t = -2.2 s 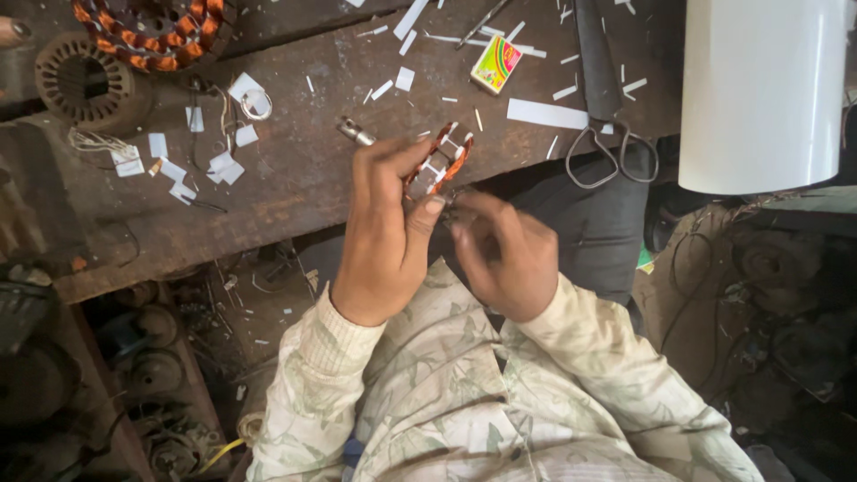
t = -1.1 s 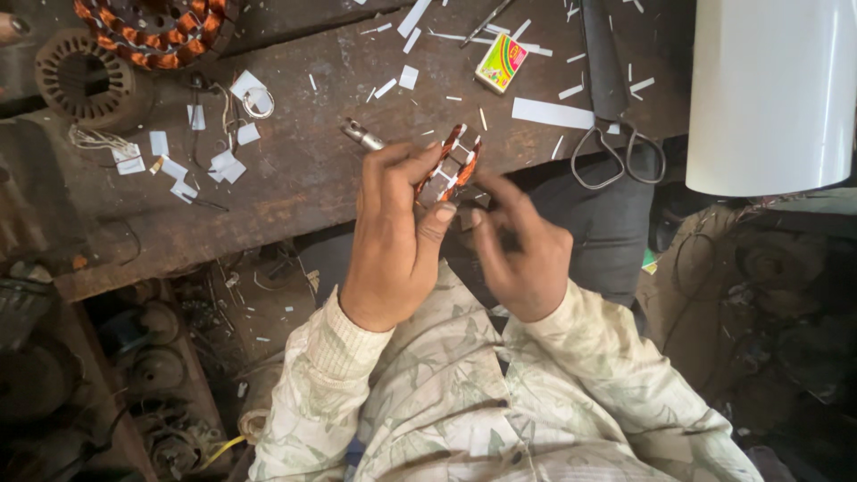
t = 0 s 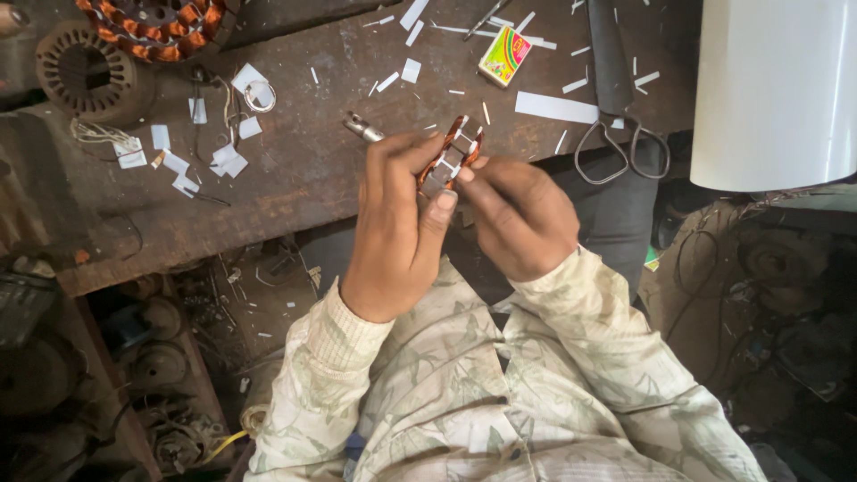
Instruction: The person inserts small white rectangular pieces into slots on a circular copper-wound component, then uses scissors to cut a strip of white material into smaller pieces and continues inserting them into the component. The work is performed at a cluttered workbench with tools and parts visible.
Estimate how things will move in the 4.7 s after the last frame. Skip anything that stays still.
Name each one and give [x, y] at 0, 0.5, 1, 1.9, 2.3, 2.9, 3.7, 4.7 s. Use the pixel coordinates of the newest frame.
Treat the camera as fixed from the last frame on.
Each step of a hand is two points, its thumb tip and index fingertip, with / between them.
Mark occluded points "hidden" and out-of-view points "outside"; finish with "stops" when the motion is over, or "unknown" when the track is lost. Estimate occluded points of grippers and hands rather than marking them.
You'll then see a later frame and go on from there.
copper-wound stator with metal shaft: [450, 157] [454, 151] [455, 148] [437, 154] [442, 155] [452, 137] [444, 123] [438, 117]
left hand: [450, 195]/[435, 138] [444, 180]/[438, 135] [454, 180]/[447, 134] [438, 172]/[423, 130] [437, 188]/[430, 131] [446, 150]/[452, 99] [433, 119]/[445, 72] [436, 119]/[443, 68]
right hand: [480, 191]/[467, 170] [484, 172]/[473, 154] [475, 168]/[501, 134] [463, 175]/[467, 158] [464, 178]/[469, 165] [478, 163]/[503, 123] [474, 96]/[480, 77] [477, 107]/[460, 87]

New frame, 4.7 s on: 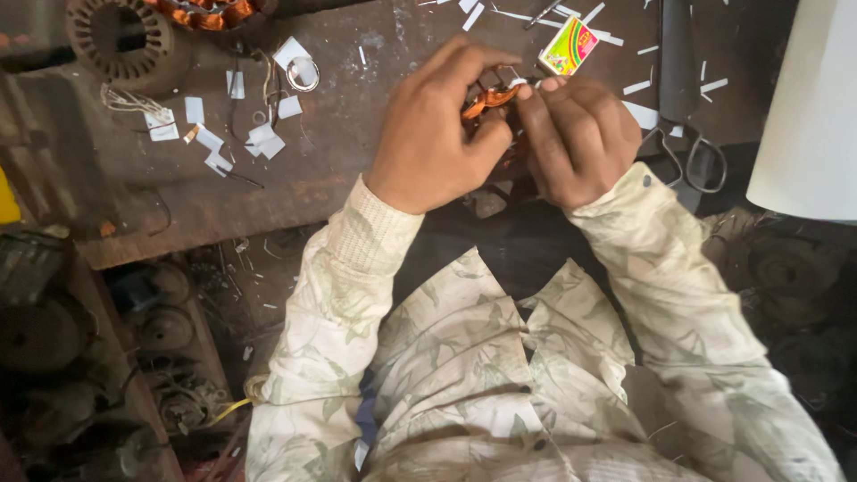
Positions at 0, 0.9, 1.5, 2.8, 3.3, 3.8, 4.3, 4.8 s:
copper-wound stator with metal shaft: [495, 114] [499, 135] [495, 133] [517, 150] [525, 138] [499, 148] [494, 150] [518, 140]
left hand: [493, 116]/[509, 63] [500, 120]/[503, 81] [499, 113]/[500, 75] [498, 127]/[518, 92] [505, 138]/[518, 107] [521, 135]/[516, 67] [512, 136]/[512, 81] [532, 148]/[544, 63]
right hand: [534, 106]/[526, 85] [520, 132]/[559, 92] [518, 115]/[525, 101] [531, 106]/[540, 97] [531, 107]/[560, 118] [534, 134]/[559, 100] [526, 146]/[556, 95] [537, 216]/[549, 200]

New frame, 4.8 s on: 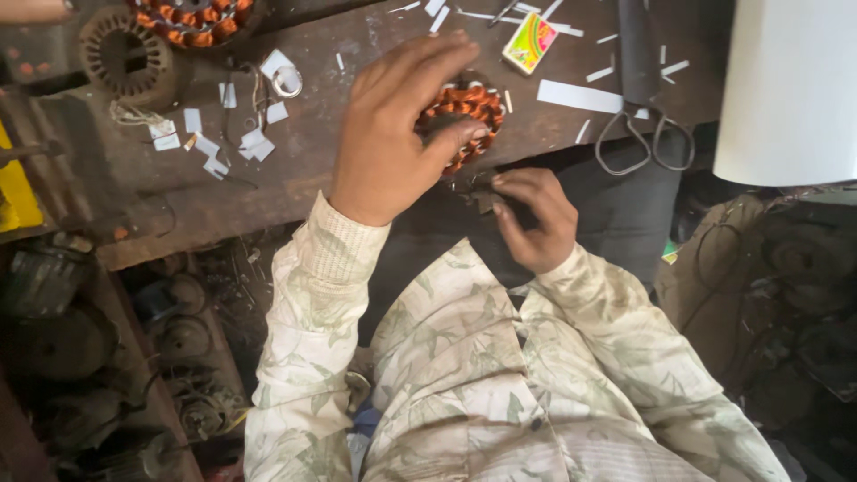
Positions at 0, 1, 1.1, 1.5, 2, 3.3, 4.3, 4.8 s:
copper-wound stator with metal shaft: [458, 123] [483, 148] [474, 147] [457, 137] [441, 120] [424, 146] stops
left hand: [473, 130]/[466, 51] [451, 127]/[446, 114] [451, 128]/[436, 120] [448, 154]/[470, 67] [430, 134]/[466, 77] [432, 137]/[375, 34] [369, 190]/[305, 151] [378, 169]/[306, 141]
right hand: [500, 201]/[506, 183] [478, 133]/[485, 118] [479, 133]/[483, 117] [461, 136]/[471, 113] [448, 118]/[465, 106] [509, 190]/[525, 158] [486, 216]/[483, 196] [481, 221]/[478, 207]

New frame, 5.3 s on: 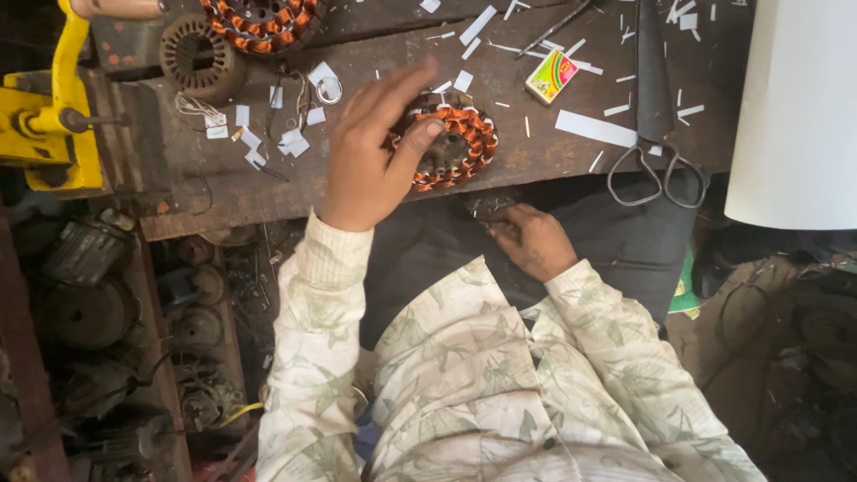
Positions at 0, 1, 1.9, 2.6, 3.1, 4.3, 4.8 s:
copper-wound stator with metal shaft: [442, 143] [442, 143] [475, 188] [489, 191] [489, 183] [483, 191] [484, 193]
left hand: [436, 119]/[430, 69] [444, 121]/[425, 60] [485, 212]/[455, 153] [502, 229]/[476, 171] [495, 220]/[484, 141] [486, 220]/[477, 137] [476, 226]/[488, 132]
right hand: [494, 231]/[495, 219] [496, 231]/[496, 219] [496, 233]/[498, 219] [494, 236]/[495, 217] [518, 211]/[532, 168] [492, 232]/[495, 183] [497, 212]/[511, 160]

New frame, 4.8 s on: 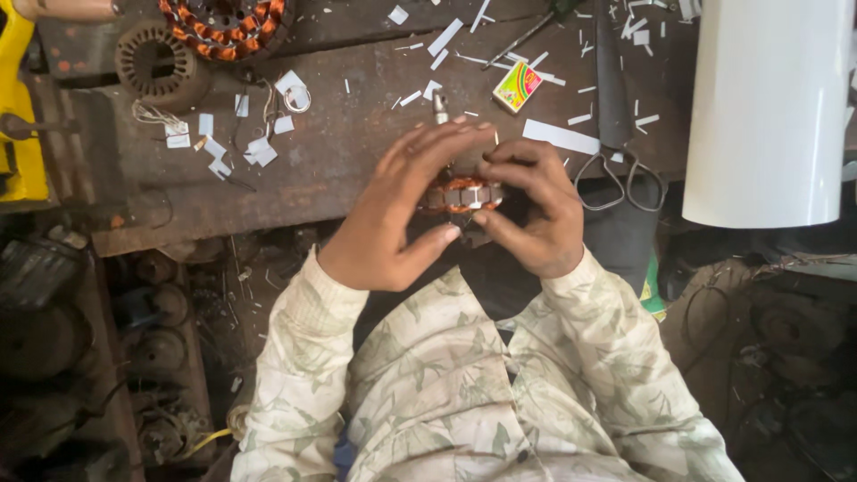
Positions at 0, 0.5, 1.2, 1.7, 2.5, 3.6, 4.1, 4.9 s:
copper-wound stator with metal shaft: [462, 195] [489, 162] [485, 160] [484, 157] [472, 159] [470, 141] [484, 132] [484, 132]
large metal scissors: [615, 131] [615, 131] [615, 131] [615, 131] [615, 131] [615, 131] [615, 131] [632, 183]
long white insulation strip: [562, 137] [562, 137] [562, 137] [562, 137] [562, 137] [562, 137] [562, 137] [584, 169]
left hand: [454, 228]/[466, 134] [470, 179]/[470, 142] [473, 178]/[469, 145] [466, 169]/[441, 139] [449, 172]/[447, 161] [443, 135]/[437, 110] [553, 229]/[560, 166] [532, 200]/[547, 169]
right hand: [475, 214]/[488, 163] [516, 182]/[547, 146] [495, 186]/[516, 169] [504, 182]/[514, 172] [484, 182]/[490, 170] [503, 160]/[528, 116] [654, 207]/[675, 177] [621, 232]/[673, 186]

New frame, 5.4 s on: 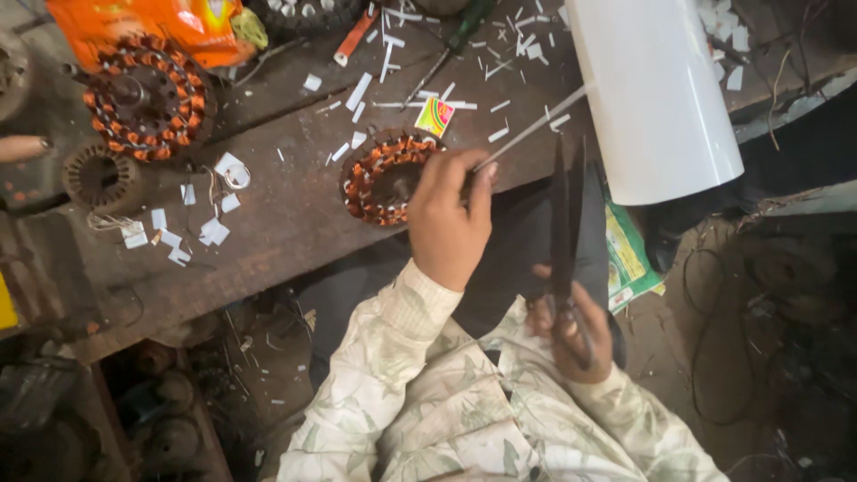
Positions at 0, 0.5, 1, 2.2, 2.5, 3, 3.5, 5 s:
large metal scissors: [564, 268] [505, 235] [498, 234] [478, 201] [487, 233] [506, 244] [500, 242] [511, 149]
long white insulation strip: [533, 129] [538, 113] [518, 120] [492, 103] stops
small white insulation piece: hidden hidden hidden hidden [444, 144] [482, 163] [480, 170] hidden
left hand: [489, 170]/[483, 160] [470, 154]/[461, 132] [458, 158]/[450, 136] [416, 147]/[410, 127] [444, 148]/[435, 136] [473, 173]/[467, 156] [475, 181]/[466, 165] [480, 281]/[483, 269]
right hand: [570, 328]/[544, 272] [492, 301]/[490, 235] [492, 291]/[483, 231] [485, 269]/[468, 223] [494, 294]/[479, 238] [499, 310]/[487, 249] [490, 303]/[482, 252] [496, 280]/[495, 267]

